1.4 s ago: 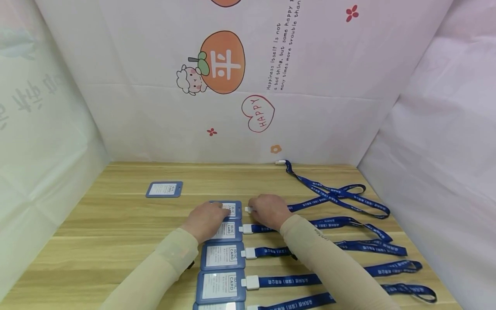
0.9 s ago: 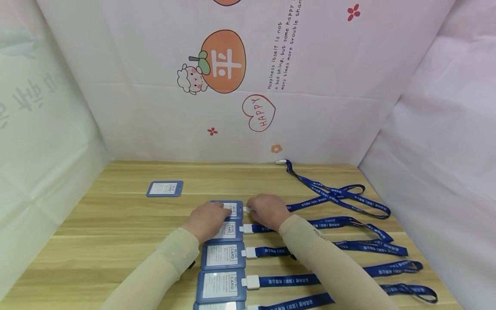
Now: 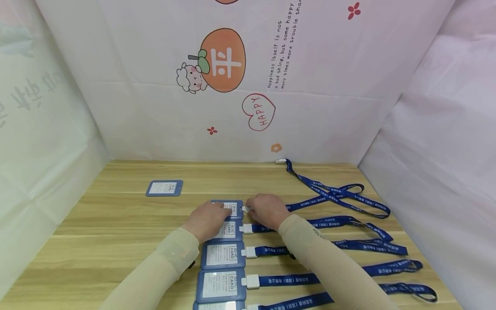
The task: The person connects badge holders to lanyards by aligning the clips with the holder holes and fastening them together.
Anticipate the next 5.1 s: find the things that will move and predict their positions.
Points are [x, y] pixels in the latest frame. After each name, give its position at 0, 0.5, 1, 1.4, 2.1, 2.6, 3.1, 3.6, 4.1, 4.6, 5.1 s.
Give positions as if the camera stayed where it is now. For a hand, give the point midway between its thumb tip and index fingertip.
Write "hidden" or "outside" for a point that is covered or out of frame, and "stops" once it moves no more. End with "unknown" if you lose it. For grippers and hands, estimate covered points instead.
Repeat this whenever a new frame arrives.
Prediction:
right hand: [253, 210] [253, 211] [253, 210] [253, 210] [251, 208] [252, 208] [261, 212] [275, 211] [284, 210] [294, 210] [303, 208]

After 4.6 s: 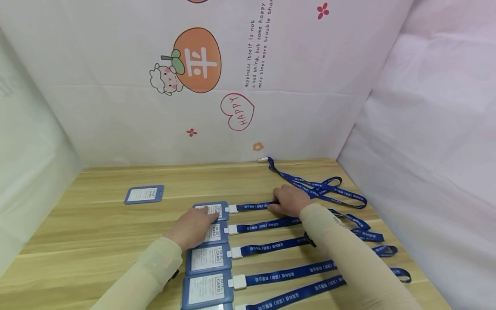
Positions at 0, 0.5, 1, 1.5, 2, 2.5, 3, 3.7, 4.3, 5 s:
blue lanyard with white clip: [295, 201] [295, 201] [298, 202] [302, 201] [302, 202] [303, 203] [302, 204] [304, 208] [305, 205] [285, 203]
right hand: [278, 207] [286, 205] [295, 204] [301, 202] [310, 205] [318, 201] [329, 200] [334, 204] [341, 200] [325, 189]

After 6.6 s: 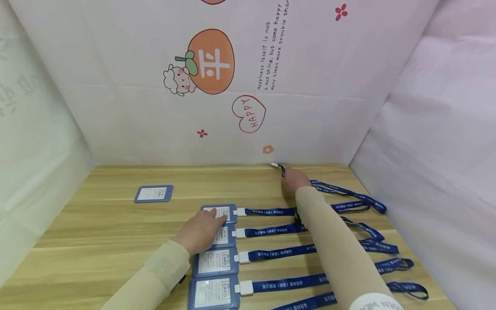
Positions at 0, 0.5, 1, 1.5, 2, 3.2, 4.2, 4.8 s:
blue lanyard with white clip: [329, 188] [328, 188] [325, 188] [323, 189] [320, 190] [310, 194] [304, 197] [303, 196]
left hand: [227, 224] [227, 223] [227, 223] [227, 223] [227, 223] [227, 221] [224, 221] [189, 207]
right hand: [291, 176] [285, 178] [283, 182] [279, 185] [275, 188] [258, 192] [251, 195] [252, 195]

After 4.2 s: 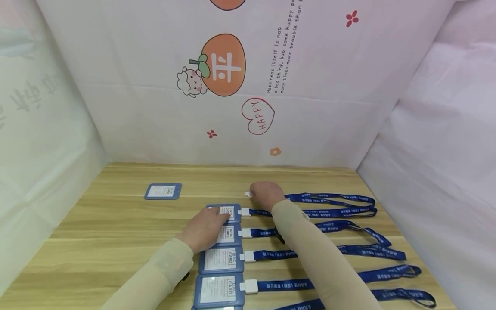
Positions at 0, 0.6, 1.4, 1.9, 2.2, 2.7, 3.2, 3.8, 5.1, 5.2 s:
blue badge holder with white card: [164, 191] [164, 191] [164, 191] [168, 193] [171, 193] [180, 196] [189, 196] [197, 195] [211, 195] [211, 195]
left hand: [230, 220] [197, 206] [171, 195] [176, 200] [181, 201] [188, 202] [196, 203] [203, 201] [217, 201] [218, 202]

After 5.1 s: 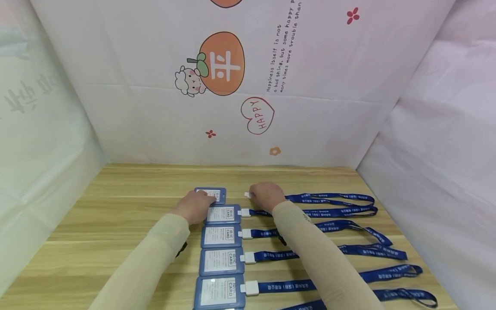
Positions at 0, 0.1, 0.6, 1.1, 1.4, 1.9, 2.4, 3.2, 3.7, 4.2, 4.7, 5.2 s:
blue badge holder with white card: [210, 195] [211, 196] [213, 195] [213, 195] [216, 196] [217, 197] [220, 198] stops
left hand: [217, 202] [217, 202] [219, 202] [221, 203] [223, 203] [226, 205] [229, 204] stops

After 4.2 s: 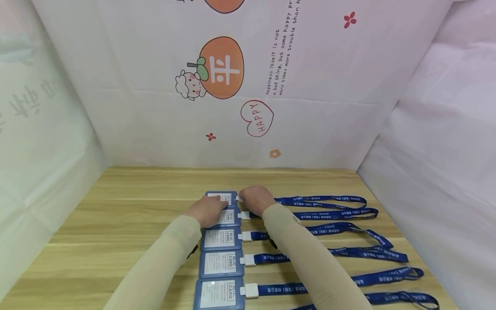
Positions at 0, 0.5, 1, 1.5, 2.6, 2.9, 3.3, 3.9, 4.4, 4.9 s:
right hand: [247, 199] [247, 200] [247, 200] [247, 200] [247, 197] [252, 198] [259, 200] [265, 202] [268, 201] unknown

